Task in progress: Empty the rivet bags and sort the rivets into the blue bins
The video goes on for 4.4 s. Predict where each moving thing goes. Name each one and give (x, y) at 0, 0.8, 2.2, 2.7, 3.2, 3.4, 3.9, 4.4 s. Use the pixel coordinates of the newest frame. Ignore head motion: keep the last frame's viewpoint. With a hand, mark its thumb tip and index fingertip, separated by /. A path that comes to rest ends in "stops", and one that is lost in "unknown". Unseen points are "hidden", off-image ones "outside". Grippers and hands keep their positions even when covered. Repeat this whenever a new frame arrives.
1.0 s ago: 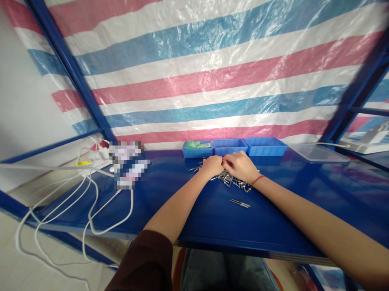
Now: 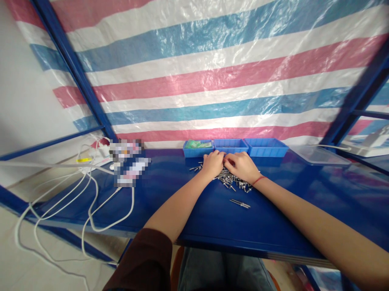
silver rivet: hidden (227, 152) (230, 148) (232, 138) hidden hidden hidden hidden
left hand: (223, 158)/(225, 157) (226, 149)/(229, 149) (226, 147)/(230, 152) (217, 151)/(220, 150) (222, 163)/(223, 165) (223, 158)/(224, 161) (229, 155)/(229, 155) (225, 153)/(227, 152)
right hand: (225, 160)/(226, 164) (228, 154)/(226, 155) (231, 147)/(237, 157) (231, 136)/(234, 141) (238, 148)/(239, 152) (234, 155)/(232, 156) (228, 157)/(224, 161) (228, 154)/(228, 154)

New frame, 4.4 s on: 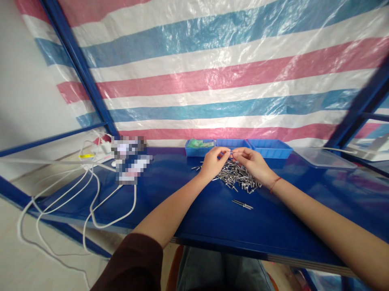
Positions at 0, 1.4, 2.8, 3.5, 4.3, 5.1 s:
left hand: (229, 153)/(230, 152) (219, 162)/(218, 167) (235, 154)/(236, 152) (230, 155)/(233, 158) (220, 165)/(221, 166) (221, 169)/(220, 170)
right hand: (232, 154)/(231, 154) (236, 152)/(235, 152) (234, 153)/(234, 158) (234, 154)/(239, 160) (240, 151)/(240, 151) (238, 158)/(237, 160)

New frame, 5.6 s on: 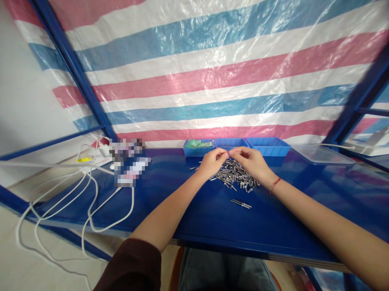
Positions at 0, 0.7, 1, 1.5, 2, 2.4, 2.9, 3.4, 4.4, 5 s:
silver rivet: (229, 153) (231, 153) (229, 154) (231, 151) (234, 138) hidden hidden hidden hidden hidden
left hand: (227, 154)/(229, 156) (233, 155)/(236, 156) (237, 156)/(236, 156) (229, 153)/(230, 150) (215, 157)/(219, 157) (214, 164)/(214, 166) (227, 153)/(228, 155) (231, 157)/(230, 158) (216, 163)/(220, 164) (224, 160)/(223, 164)
right hand: (229, 152)/(230, 155) (231, 152)/(230, 153) (230, 154)/(227, 154) (234, 153)/(230, 154) (234, 137)/(233, 143) (231, 153)/(229, 156) (228, 151)/(228, 154) (230, 153)/(224, 154) (240, 135)/(239, 142) (237, 155)/(233, 158)

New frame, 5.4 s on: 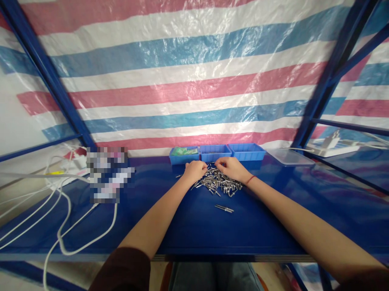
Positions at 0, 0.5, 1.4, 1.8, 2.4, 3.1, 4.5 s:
pair of silver rivets: (225, 209) (222, 205) (215, 160) (213, 160) (217, 152) hidden hidden
left hand: (206, 168)/(209, 169) (205, 168)/(203, 172) (212, 160)/(215, 163) (215, 161)/(216, 163) (207, 155)/(207, 156) (199, 174)/(202, 174) (208, 157)/(208, 158)
right hand: (218, 163)/(216, 167) (225, 208)/(227, 209) (214, 157)/(214, 163) (215, 159)/(210, 160) (218, 153)/(216, 158) (209, 170)/(205, 173) (210, 156)/(210, 158)

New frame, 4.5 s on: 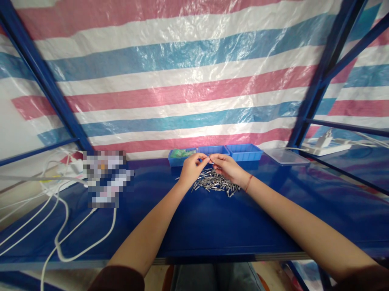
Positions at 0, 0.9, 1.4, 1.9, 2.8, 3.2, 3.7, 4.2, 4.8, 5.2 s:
silver rivet: (210, 158) (205, 157) (215, 144) hidden hidden hidden hidden hidden hidden hidden
silver rivet: hidden hidden hidden hidden (209, 161) (210, 161) (211, 161) (211, 160) (216, 151) hidden
left hand: (207, 159)/(207, 159) (206, 156)/(206, 160) (199, 169)/(199, 172) (204, 177)/(208, 177) (208, 163)/(210, 165) (212, 165)/(213, 165) (209, 163)/(208, 162) (210, 161)/(208, 160) (199, 174)/(203, 176) (201, 178)/(202, 182)
right hand: (209, 158)/(209, 160) (207, 159)/(207, 160) (214, 142)/(216, 145) (216, 166)/(215, 168) (210, 162)/(209, 163) (211, 161)/(210, 160) (212, 161)/(210, 161) (213, 162)/(209, 164) (215, 152)/(214, 153) (216, 163)/(213, 165)

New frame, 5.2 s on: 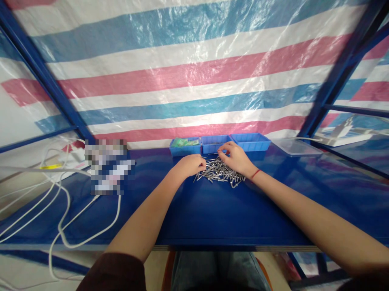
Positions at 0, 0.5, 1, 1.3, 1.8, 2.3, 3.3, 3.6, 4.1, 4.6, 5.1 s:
silver rivet: hidden (214, 152) (213, 151) (214, 147) (220, 143) hidden hidden hidden hidden hidden hidden
silver rivet: hidden hidden hidden hidden hidden hidden (214, 154) (214, 150) (212, 148) (219, 138) hidden
left hand: (204, 168)/(205, 172) (212, 153)/(214, 155) (215, 154)/(215, 154) (211, 151)/(211, 149) (206, 151)/(208, 149) (202, 167)/(205, 167) (214, 158)/(214, 153) (213, 152)/(214, 151) (211, 150)/(213, 150) (205, 158)/(207, 159) (208, 169)/(209, 171)
right hand: (220, 152)/(217, 154) (215, 151)/(215, 154) (215, 151)/(213, 152) (217, 149)/(213, 150) (221, 143)/(218, 148) (219, 141)/(218, 139) (213, 156)/(211, 159) (212, 152)/(211, 159) (215, 151)/(210, 151) (219, 137)/(219, 141) (217, 151)/(217, 150)

